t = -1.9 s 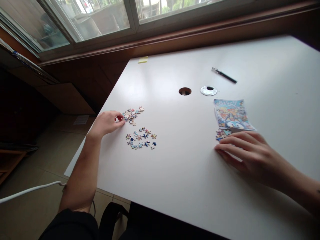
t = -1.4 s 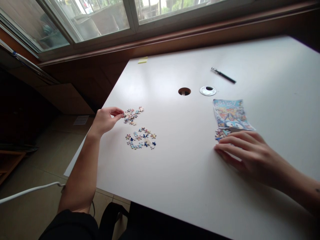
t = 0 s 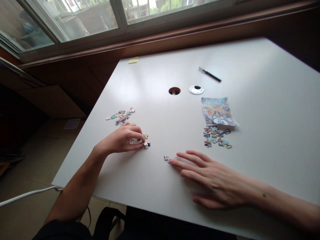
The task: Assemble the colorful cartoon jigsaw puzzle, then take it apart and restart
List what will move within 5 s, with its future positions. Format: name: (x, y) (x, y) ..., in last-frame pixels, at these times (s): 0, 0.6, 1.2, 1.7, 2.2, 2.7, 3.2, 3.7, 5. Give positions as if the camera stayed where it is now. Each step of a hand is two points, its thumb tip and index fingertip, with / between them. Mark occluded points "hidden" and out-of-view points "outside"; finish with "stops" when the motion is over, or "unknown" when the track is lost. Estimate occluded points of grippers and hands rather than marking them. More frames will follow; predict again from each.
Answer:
pale multicolored puzzle piece: (167, 159) (200, 133) stops
small grayish puzzle piece: hidden (174, 157) (171, 147) hidden hidden hidden hidden hidden hidden
blue patterned puzzle piece: hidden hidden hidden hidden (116, 119) (175, 158) (197, 142) hidden hidden
left hand: (142, 144)/(145, 145) (170, 155)/(166, 157) (171, 154)/(167, 151) (113, 121)/(114, 120) (121, 121)/(120, 120) (170, 159)/(173, 160) (117, 116)/(119, 116) (116, 117)/(117, 117) (128, 121)/(129, 119)
right hand: (197, 197)/(180, 176) (208, 150)/(208, 150) (191, 176)/(182, 164) (207, 150)/(200, 148) (212, 144)/(205, 142) (202, 160)/(197, 159) (205, 155)/(199, 154) (208, 145)/(206, 144) (207, 147)/(204, 146)

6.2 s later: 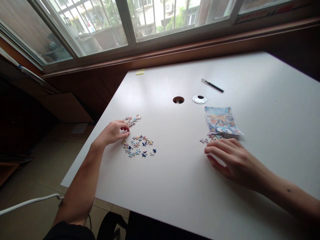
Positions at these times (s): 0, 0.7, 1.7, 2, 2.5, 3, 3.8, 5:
black and orange puzzle piece: hidden (174, 161) (208, 148) hidden hidden hidden hidden hidden
blue and white puzzle piece: hidden hidden (122, 127) (138, 129) (174, 162) (197, 152) hidden hidden
left hand: (129, 132)/(129, 133) (166, 151)/(168, 151) (122, 129)/(122, 129) (137, 133)/(137, 132) (169, 159)/(173, 158) (116, 116)/(118, 114) (121, 123)/(120, 122) (116, 121)/(119, 119)
right hand: (211, 156)/(207, 156) (197, 185)/(187, 174) (214, 152)/(208, 151) (211, 155)/(206, 155) (201, 173)/(194, 171) (206, 165)/(197, 160) (213, 152)/(206, 151) (211, 155)/(206, 152)

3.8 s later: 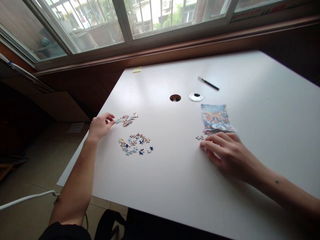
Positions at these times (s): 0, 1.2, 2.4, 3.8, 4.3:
turquoise puzzle piece: (118, 121) (118, 121) (174, 162) (202, 142) (202, 142)
small multicolored puzzle piece: hidden hidden hidden (119, 121) (125, 136)
left hand: (117, 122)/(116, 120) (112, 119)/(115, 117) (169, 163)/(172, 164) (119, 119)/(120, 117) (125, 136)/(123, 136)
right hand: (208, 149)/(202, 147) (206, 151)/(201, 148) (202, 157)/(198, 157) (208, 147)/(208, 147) (208, 147)/(208, 147)

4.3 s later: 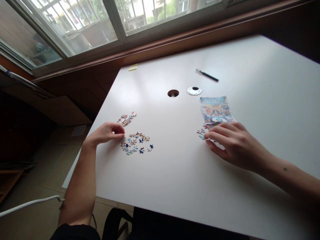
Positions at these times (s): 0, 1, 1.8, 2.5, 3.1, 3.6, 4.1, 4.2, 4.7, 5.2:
reddish patterned puzzle piece: hidden hidden (119, 120) (171, 157) (202, 144) (205, 143) stops
left hand: (125, 136)/(123, 135) (122, 130)/(119, 131) (120, 123)/(121, 121) (170, 155)/(172, 158) (128, 139)/(129, 137) (124, 130)/(123, 132) (127, 124)/(127, 120) (128, 124)/(129, 120) (124, 123)/(125, 117) (125, 122)/(125, 117)
right hand: (209, 141)/(209, 141) (209, 141)/(208, 141) (209, 142)/(207, 142) (200, 158)/(194, 155) (207, 144)/(208, 146) (208, 141)/(210, 143) (210, 143)/(209, 142) (210, 143)/(209, 142) stops

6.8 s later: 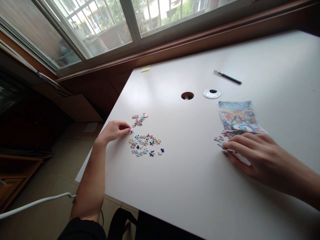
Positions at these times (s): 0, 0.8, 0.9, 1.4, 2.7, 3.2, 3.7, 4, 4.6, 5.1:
navy and orange puzzle piece: hidden hidden hidden hidden hidden hidden hidden hidden (134, 123) (194, 172)
left hand: (131, 130)/(131, 130) (141, 124)/(142, 125) (135, 118)/(136, 115) (140, 128)/(139, 126) (135, 137)/(133, 135) (133, 137)/(134, 136) (125, 123)/(128, 122) (131, 123)/(131, 121) (137, 123)/(138, 121) (189, 169)/(192, 172)
right hand: (230, 153)/(226, 151) (230, 153)/(227, 152) (231, 153)/(227, 152) (230, 152)/(227, 152) (229, 156)/(226, 156) (222, 179)/(230, 186) (229, 182)/(241, 191) (238, 190)/(250, 195) (230, 177)/(245, 189) (219, 191)/(208, 180)

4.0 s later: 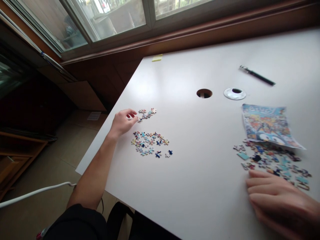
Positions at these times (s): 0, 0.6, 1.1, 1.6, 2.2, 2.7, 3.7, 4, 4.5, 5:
navy and orange puzzle piece: hidden (141, 119) (207, 184) (246, 166) hidden hidden hidden hidden hidden hidden
dark patterned puzzle piece: hidden hidden hidden hidden (142, 118) (202, 175) hidden hidden hidden hidden
dark blue and yellow puzzle piece: hidden hidden hidden hidden hidden hidden hidden (142, 117) (175, 146) (204, 176)
left hand: (137, 118)/(137, 116) (144, 119)/(145, 116) (201, 179)/(204, 184) (139, 114)/(139, 115) (144, 118)/(143, 117) (199, 172)/(198, 174) (142, 119)/(141, 118) (142, 119)/(142, 116) (171, 145)/(171, 144) (191, 159)/(191, 160)
right hand: (256, 210)/(274, 220) (251, 197)/(273, 216) (236, 211)/(223, 195) (251, 171)/(251, 171) (251, 165)/(251, 165) (230, 196)/(216, 182) (253, 167)/(257, 170) (253, 167)/(258, 171) (249, 173)/(251, 176) (227, 199)/(212, 181)

